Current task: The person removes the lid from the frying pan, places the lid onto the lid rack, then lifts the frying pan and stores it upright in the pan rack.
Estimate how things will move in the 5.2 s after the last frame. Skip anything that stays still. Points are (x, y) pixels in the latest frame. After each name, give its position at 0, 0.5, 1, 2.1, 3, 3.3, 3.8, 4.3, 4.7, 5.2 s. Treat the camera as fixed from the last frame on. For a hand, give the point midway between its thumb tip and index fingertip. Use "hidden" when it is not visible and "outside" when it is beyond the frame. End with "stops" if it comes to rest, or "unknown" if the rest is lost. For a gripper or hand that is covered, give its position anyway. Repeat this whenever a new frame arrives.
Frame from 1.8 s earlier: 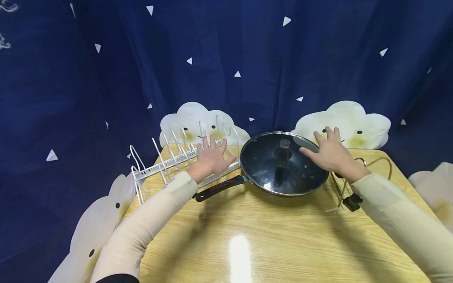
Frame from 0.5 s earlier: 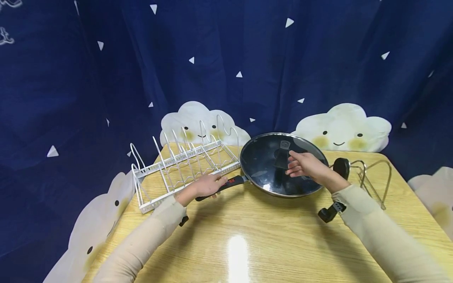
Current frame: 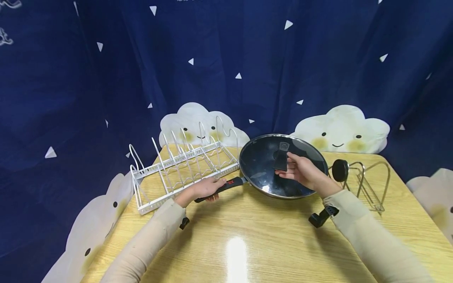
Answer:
glass lid with black handle: (283, 164) (283, 163) (283, 163) (283, 163) (286, 160) (285, 158) (293, 150) (308, 146) (329, 142) (359, 142)
left hand: (226, 186) (226, 189) (225, 189) (226, 189) (225, 190) (225, 190) (226, 187) (234, 171) (246, 163) (275, 165)
right hand: (288, 157) (283, 153) (280, 153) (279, 153) (281, 153) (281, 152) (286, 148) (299, 150) (316, 155) (340, 162)

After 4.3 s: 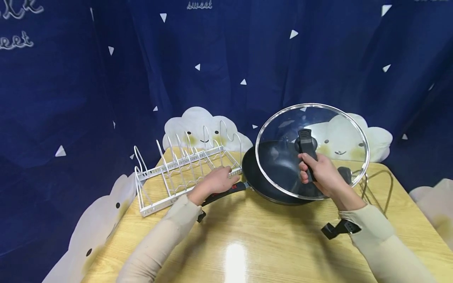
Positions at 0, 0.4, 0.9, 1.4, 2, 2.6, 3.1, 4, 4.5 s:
glass lid with black handle: (311, 151) (332, 148) (362, 148) (383, 153) (402, 154) (414, 154) (416, 158) (405, 164) (394, 167)
left hand: (237, 174) (249, 166) (278, 170) (306, 174) (331, 175) (345, 175) (354, 176) (350, 179) (348, 181)
right hand: (302, 155) (319, 160) (343, 168) (361, 175) (388, 177) (400, 176) (399, 182) (383, 190) (372, 193)

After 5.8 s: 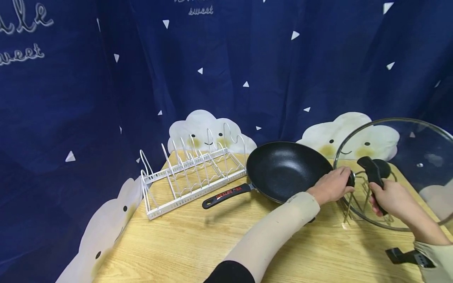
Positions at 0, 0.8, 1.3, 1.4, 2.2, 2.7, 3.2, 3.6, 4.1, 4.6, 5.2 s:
left hand: (355, 180) (354, 180) (354, 180) (354, 180) (354, 178) (355, 179) (340, 176) (311, 172) (270, 173) (242, 183) (227, 185)
right hand: (370, 190) (365, 185) (363, 182) (362, 182) (362, 179) (363, 179) (372, 173) (366, 168) (331, 183) (296, 201) (268, 207)

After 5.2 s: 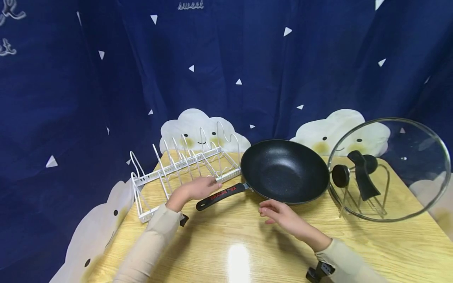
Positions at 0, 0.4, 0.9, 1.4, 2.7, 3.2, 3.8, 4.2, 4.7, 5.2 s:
left hand: (221, 186) (214, 190) (217, 194) (218, 198) (225, 206) (234, 212) (250, 220) (262, 227) (272, 230) (286, 234)
right hand: (262, 207) (249, 205) (242, 194) (239, 188) (240, 190) (245, 193) (254, 198) (260, 201) (266, 203) (273, 205)

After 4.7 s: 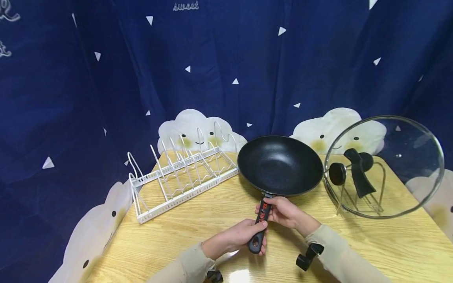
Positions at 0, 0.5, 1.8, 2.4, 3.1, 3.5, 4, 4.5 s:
black frying pan: (280, 166) (280, 166) (280, 166) (280, 165) (278, 158) (279, 145) (278, 134) (272, 126)
left hand: (270, 228) (283, 232) (294, 235) (294, 232) (292, 234) (289, 233) (286, 225) (291, 229)
right hand: (263, 201) (270, 203) (276, 203) (275, 200) (273, 197) (272, 192) stops

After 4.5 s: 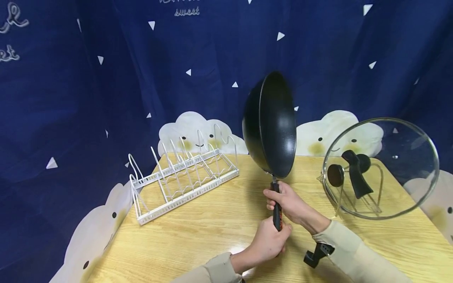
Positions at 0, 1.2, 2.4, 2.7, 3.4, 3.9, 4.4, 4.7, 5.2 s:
black frying pan: (271, 127) (260, 106) (238, 105) (236, 106) (231, 114) stops
left hand: (290, 229) (281, 218) (287, 207) (286, 204) (286, 198) (291, 196) (295, 193) (295, 190) (294, 188)
right hand: (269, 191) (258, 180) (254, 179) (253, 176) (252, 174) (256, 173) (258, 170) stops

